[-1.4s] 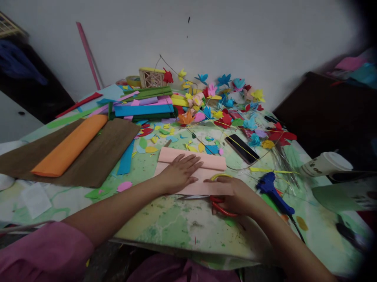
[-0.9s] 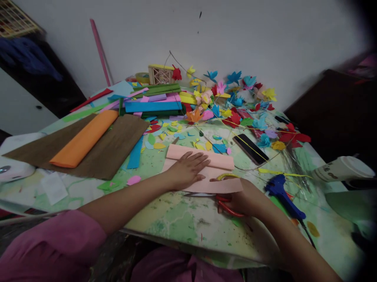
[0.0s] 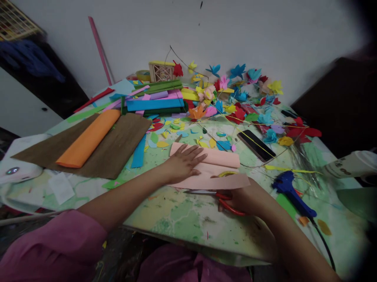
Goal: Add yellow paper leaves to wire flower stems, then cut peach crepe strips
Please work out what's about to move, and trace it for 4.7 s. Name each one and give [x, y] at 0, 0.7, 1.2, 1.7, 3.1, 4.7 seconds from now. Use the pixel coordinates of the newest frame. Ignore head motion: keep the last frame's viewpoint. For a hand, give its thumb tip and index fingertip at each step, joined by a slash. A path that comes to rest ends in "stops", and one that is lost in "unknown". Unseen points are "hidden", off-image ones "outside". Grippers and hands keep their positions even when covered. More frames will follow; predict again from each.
scissors with red and yellow handles: [218, 194] [210, 191] [206, 190] [205, 190] [193, 191] [250, 159]
right hand: [221, 197]/[216, 189] [216, 194]/[214, 191] [212, 191]/[205, 187] [209, 191]/[205, 189] [197, 194]/[197, 189] [257, 161]/[253, 161]

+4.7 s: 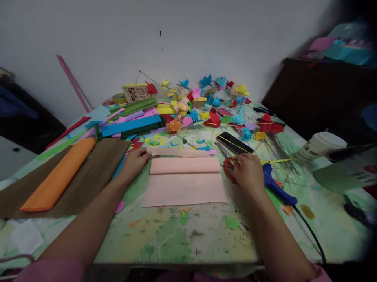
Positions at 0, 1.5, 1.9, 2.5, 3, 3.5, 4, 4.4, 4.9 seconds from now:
peach crepe paper roll: [185, 178] [186, 174] [185, 175] [185, 173] [186, 173] [186, 173] [185, 174] [184, 169] [191, 166]
right hand: [234, 161]/[232, 161] [214, 183]/[216, 190] [213, 183]/[216, 188] [214, 183]/[217, 188] [206, 191]/[208, 178] [190, 219]/[193, 185] [210, 200]/[207, 184] [213, 179]/[210, 180] [200, 206]/[206, 179]

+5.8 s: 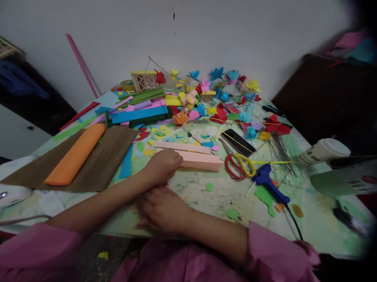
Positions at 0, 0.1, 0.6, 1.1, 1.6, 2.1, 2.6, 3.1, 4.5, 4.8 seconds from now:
scissors with red and yellow handles: [235, 161] [235, 161] [235, 161] [235, 161] [235, 161] [235, 161] [232, 160] [233, 157] [246, 197] [246, 197]
peach crepe paper roll: [191, 161] [192, 161] [187, 165] [186, 166] stops
bunch of yellow and green paper scraps: [138, 207] [123, 194] stops
left hand: [176, 163]/[176, 165] [176, 164]/[176, 166] [177, 183]/[176, 184] [175, 201]/[184, 181] [169, 197]/[172, 178] [205, 179]/[200, 179] [205, 181]/[200, 181] [204, 180]/[206, 180] [214, 178]/[214, 178] [214, 178]/[216, 174]
right hand: [137, 224]/[141, 202] [161, 203]/[165, 185] [186, 207]/[183, 193] [197, 208]/[200, 178] [203, 207]/[211, 177] [213, 197]/[215, 174] [243, 164]/[243, 159] [237, 161]/[240, 157] [246, 206]/[243, 190] [247, 205]/[241, 190]

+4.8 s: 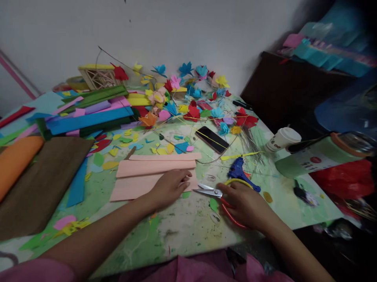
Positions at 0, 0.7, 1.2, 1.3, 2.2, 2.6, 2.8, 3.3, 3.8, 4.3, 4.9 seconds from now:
scissors with red and yellow handles: [222, 195] [221, 196] [221, 195] [222, 195] [222, 195] [220, 193] [220, 193] [219, 193] [216, 193] [215, 193] [212, 192]
right hand: [223, 203]/[217, 189] [225, 202]/[215, 187] [226, 201]/[215, 188] [227, 201]/[215, 187] [226, 201]/[215, 187] [224, 200]/[212, 185] [225, 198]/[213, 188] [222, 200]/[211, 185] [221, 199]/[209, 185] [219, 197]/[209, 189] [217, 197]/[204, 185]

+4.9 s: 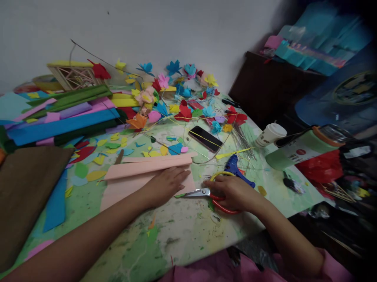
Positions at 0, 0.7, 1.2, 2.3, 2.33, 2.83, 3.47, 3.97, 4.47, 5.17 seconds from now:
scissors with red and yellow handles: [210, 193] [210, 195] [215, 200] [210, 193] [210, 192] [208, 193] [204, 200] [207, 201] [225, 199] [222, 209]
peach crepe paper roll: [148, 176] [148, 176] [148, 177] [150, 185] stops
left hand: [183, 187]/[189, 174] [183, 186]/[190, 173] [184, 186]/[190, 173] [182, 200]/[182, 202] [183, 200]/[184, 201] [196, 198]/[201, 194] [192, 206]/[199, 206] [197, 218]/[197, 221] [104, 152]/[112, 142] [181, 192]/[178, 193]
right hand: [216, 197]/[202, 186] [217, 200]/[204, 190] [221, 207]/[207, 192] unknown

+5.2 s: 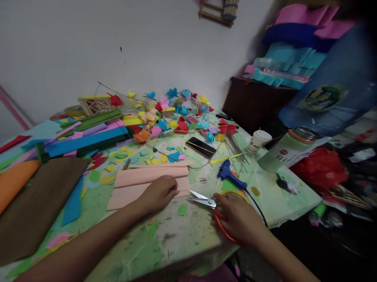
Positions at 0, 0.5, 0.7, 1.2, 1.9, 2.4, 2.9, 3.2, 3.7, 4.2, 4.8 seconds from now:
scissors with red and yellow handles: [216, 206] [213, 207] [212, 207] [203, 200] [199, 197] [198, 198] [195, 197] [194, 198] [191, 197] stops
left hand: [178, 191]/[175, 192] [176, 187]/[175, 191] [176, 188]/[179, 185] [176, 188]/[180, 182] [176, 188]/[183, 179] [175, 189]/[182, 179] [175, 188]/[182, 179] [176, 187]/[182, 179] [176, 188]/[183, 180] [174, 187]/[182, 177] [171, 188]/[180, 176]
right hand: [215, 218]/[213, 198] [215, 220]/[210, 200] [215, 216]/[210, 200] [203, 212]/[200, 196] [201, 205]/[195, 194] [201, 204]/[194, 196] [198, 205]/[193, 194] [198, 205]/[195, 199] [194, 205]/[188, 198] [192, 206]/[196, 198] [191, 205]/[192, 198]

